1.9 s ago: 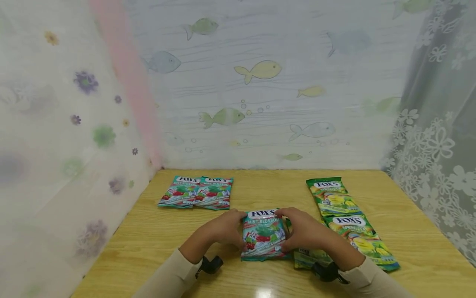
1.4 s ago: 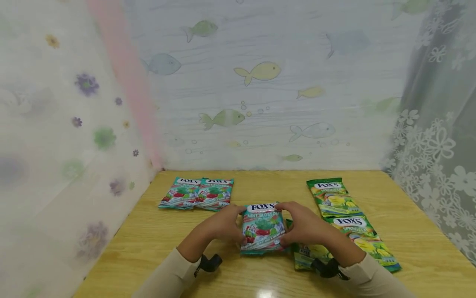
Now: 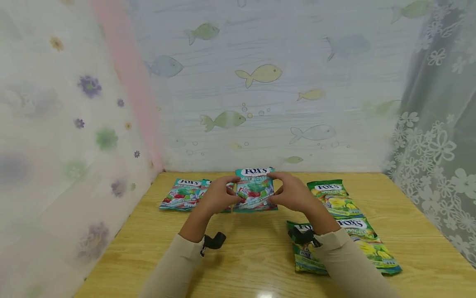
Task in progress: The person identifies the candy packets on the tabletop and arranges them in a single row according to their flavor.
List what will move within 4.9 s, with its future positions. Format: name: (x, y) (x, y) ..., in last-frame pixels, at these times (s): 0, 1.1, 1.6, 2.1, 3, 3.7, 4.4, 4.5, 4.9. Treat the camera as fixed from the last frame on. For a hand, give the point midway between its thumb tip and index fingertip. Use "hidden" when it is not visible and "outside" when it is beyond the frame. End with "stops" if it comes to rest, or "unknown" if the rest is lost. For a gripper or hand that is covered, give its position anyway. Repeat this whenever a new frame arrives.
teal Fox's mint candy packet: (254, 190) (248, 195) (248, 198) stops
left hand: (240, 188) (234, 192) (234, 195) (233, 196) (232, 200) (233, 201) (233, 200) (233, 199) (252, 196)
right hand: (265, 187) (258, 192) (259, 195) (260, 196) (258, 199) (258, 200) (259, 200) (258, 200) (268, 196)

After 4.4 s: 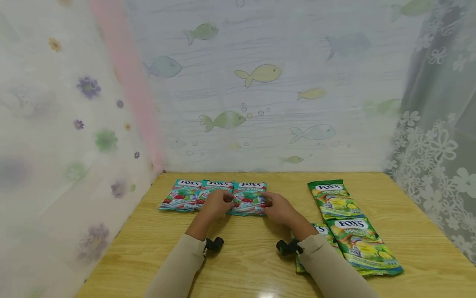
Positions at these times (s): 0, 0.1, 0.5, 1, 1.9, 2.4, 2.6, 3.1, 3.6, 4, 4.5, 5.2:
green Fox's tea candy packet: (335, 199) (335, 199) (335, 199) (335, 199) (335, 201) (335, 200) (334, 200) (335, 200) (335, 200) (334, 198) (330, 193) (322, 189)
left hand: (233, 200) (234, 200) (252, 196) (280, 187) (316, 200) (315, 200) (317, 201) (321, 201) (325, 196) (326, 194) (317, 190) (309, 186)
right hand: (259, 200) (258, 201) (268, 197) (297, 187) (345, 183) (348, 190) (347, 192) (346, 191) (347, 189) (345, 188) (340, 186) (332, 181)

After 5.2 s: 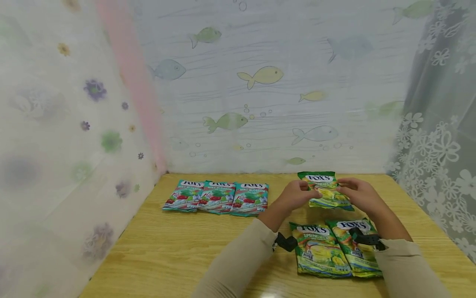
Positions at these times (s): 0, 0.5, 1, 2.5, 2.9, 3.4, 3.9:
green Fox's tea candy packet: (324, 190) (314, 190) (301, 193) (287, 199) stops
left hand: (311, 187) (301, 187) (287, 189) (273, 195) stops
right hand: (334, 182) (323, 184) (309, 189) (292, 199) stops

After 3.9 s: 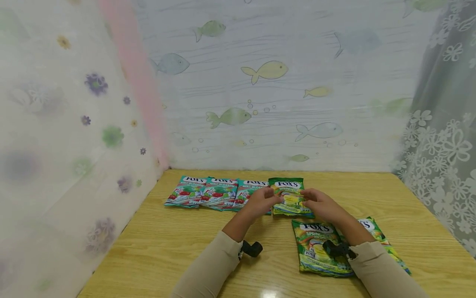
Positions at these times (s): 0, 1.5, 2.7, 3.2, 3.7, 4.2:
left hand: (276, 192) (280, 200) (298, 239) (295, 239) (287, 239) (288, 241)
right hand: (298, 197) (305, 205) (331, 233) (326, 234) (321, 233) (321, 235)

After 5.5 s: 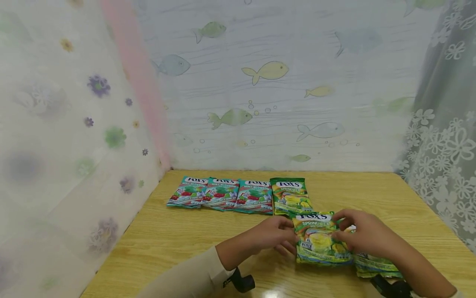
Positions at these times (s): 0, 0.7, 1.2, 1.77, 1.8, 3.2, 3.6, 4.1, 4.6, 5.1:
green Fox's tea candy packet: (320, 238) (324, 221) (327, 207) (330, 197) (331, 197) (330, 188) (329, 191) (327, 196) (327, 198) (327, 200)
left hand: (295, 230) (300, 214) (302, 202) (307, 191) (307, 191) (312, 187) (313, 189) (314, 193) (313, 195) (316, 197)
right hand: (328, 228) (332, 211) (334, 197) (339, 188) (339, 187) (340, 182) (338, 186) (334, 191) stops

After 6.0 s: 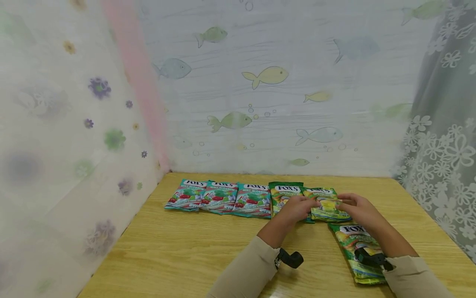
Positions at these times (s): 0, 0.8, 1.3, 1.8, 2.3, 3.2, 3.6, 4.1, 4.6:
green Fox's tea candy packet: (358, 252) (358, 252) (358, 252) (358, 252) (369, 253) (369, 252) (370, 252) (374, 250) (373, 242)
left hand: (316, 203) (321, 206) (327, 211) (334, 221) (342, 242) (349, 253) (351, 253) (354, 250) (352, 239)
right hand: (333, 200) (339, 199) (352, 204) (365, 210) (374, 227) (378, 239) (378, 239) unknown

